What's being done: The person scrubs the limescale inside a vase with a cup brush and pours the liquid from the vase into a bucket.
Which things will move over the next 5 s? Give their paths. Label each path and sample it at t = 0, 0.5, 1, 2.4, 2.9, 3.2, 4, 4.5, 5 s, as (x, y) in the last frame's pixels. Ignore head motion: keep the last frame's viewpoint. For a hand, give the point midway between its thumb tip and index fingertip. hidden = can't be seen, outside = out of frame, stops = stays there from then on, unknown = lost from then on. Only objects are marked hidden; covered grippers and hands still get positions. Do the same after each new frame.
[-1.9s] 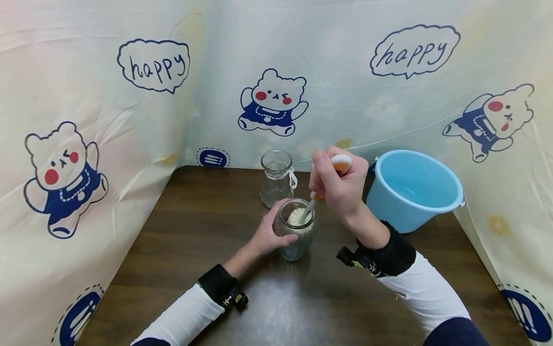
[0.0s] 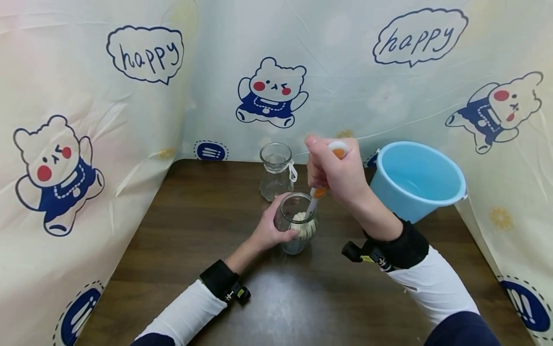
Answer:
white and orange cup brush: (317, 196) (311, 195) (310, 196) (309, 192) (307, 197) (311, 197) (305, 207) (309, 196) (316, 191)
right hand: (307, 161) (299, 158) (303, 155) (312, 168) (308, 177) (318, 176) (295, 176) (297, 157) (317, 150)

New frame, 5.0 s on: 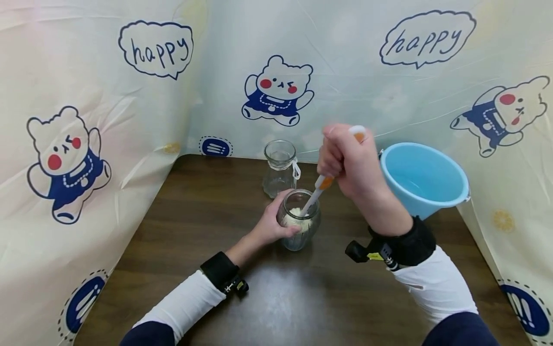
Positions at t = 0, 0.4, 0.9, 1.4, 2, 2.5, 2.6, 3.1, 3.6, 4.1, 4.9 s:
white and orange cup brush: (321, 186) (317, 191) (311, 200) (327, 188) (324, 196) (328, 193) (322, 197) (320, 199) (321, 193) (314, 198) (290, 209)
right hand: (324, 146) (319, 157) (308, 169) (335, 165) (307, 167) (304, 158) (298, 162) (295, 166) (298, 159) (309, 165) (296, 191)

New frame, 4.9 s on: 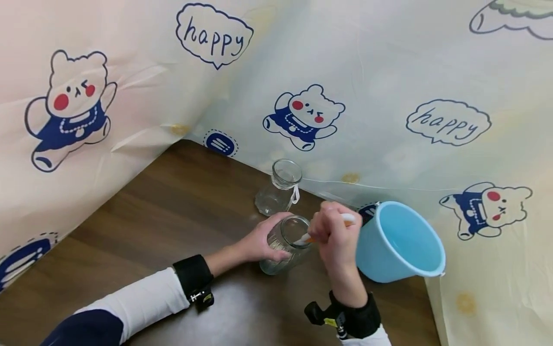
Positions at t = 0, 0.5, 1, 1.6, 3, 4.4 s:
white and orange cup brush: (309, 236) (302, 234) (296, 234) (297, 232) (303, 232) (290, 233)
right hand: (321, 221) (323, 224) (314, 220) (318, 221) (329, 221) (308, 218)

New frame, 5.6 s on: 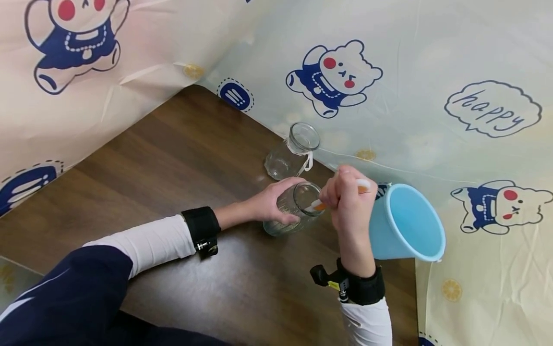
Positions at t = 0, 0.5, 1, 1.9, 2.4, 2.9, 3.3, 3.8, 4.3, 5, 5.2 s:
white and orange cup brush: (317, 204) (315, 203) (322, 200) (342, 192) (333, 196) (329, 192) (326, 188) (335, 176) (343, 174) (339, 179) (363, 171)
right hand: (339, 183) (338, 179) (353, 174) (374, 170) (371, 183) unknown

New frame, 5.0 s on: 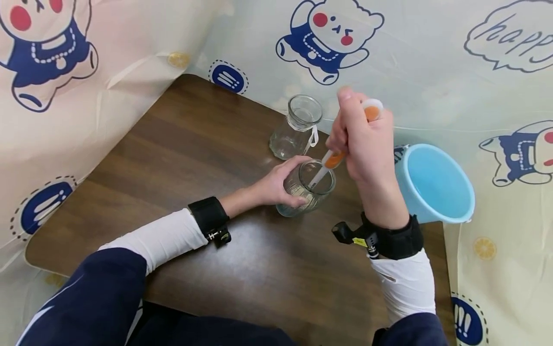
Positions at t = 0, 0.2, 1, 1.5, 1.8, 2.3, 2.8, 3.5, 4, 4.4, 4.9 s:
white and orange cup brush: (330, 161) (355, 150) (371, 151) (382, 155) (365, 160) (358, 168) (362, 168) (381, 159) (377, 156) (361, 163) (369, 162)
right hand: (345, 109) (378, 95) (414, 101) (426, 113) (399, 126) (378, 132) (373, 125) (388, 105) (388, 100) (371, 110) (376, 109)

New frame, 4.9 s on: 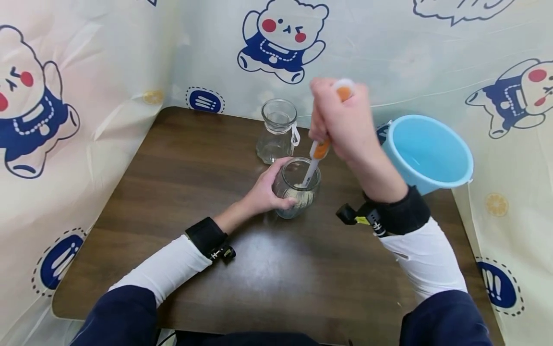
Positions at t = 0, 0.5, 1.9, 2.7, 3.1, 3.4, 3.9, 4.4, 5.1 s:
white and orange cup brush: (319, 152) (328, 154) (313, 176) (326, 166) (319, 176) (332, 169) (331, 172) (314, 182) (313, 184)
right hand: (312, 101) (332, 106) (321, 158) (336, 153) (321, 154) (336, 144) (333, 135) (308, 148) (310, 152)

